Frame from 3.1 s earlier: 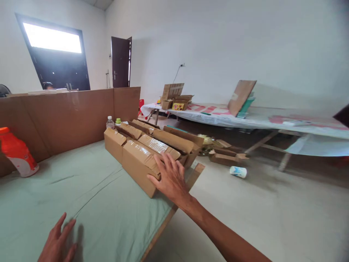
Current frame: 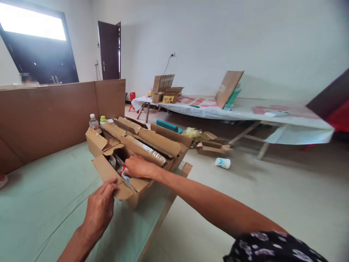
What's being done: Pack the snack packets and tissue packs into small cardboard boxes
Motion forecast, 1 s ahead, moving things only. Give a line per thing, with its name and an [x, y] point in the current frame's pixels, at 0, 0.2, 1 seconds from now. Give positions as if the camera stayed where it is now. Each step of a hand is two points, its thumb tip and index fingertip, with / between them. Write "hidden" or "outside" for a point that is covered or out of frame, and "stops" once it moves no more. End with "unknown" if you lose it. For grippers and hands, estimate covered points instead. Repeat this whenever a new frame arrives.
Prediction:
taped cardboard box: [121, 177] [122, 178] [121, 214]
red snack packet: [122, 170] [118, 172] [92, 183]
left hand: [109, 191]/[118, 191] [113, 189]/[123, 187] [72, 215]/[69, 204]

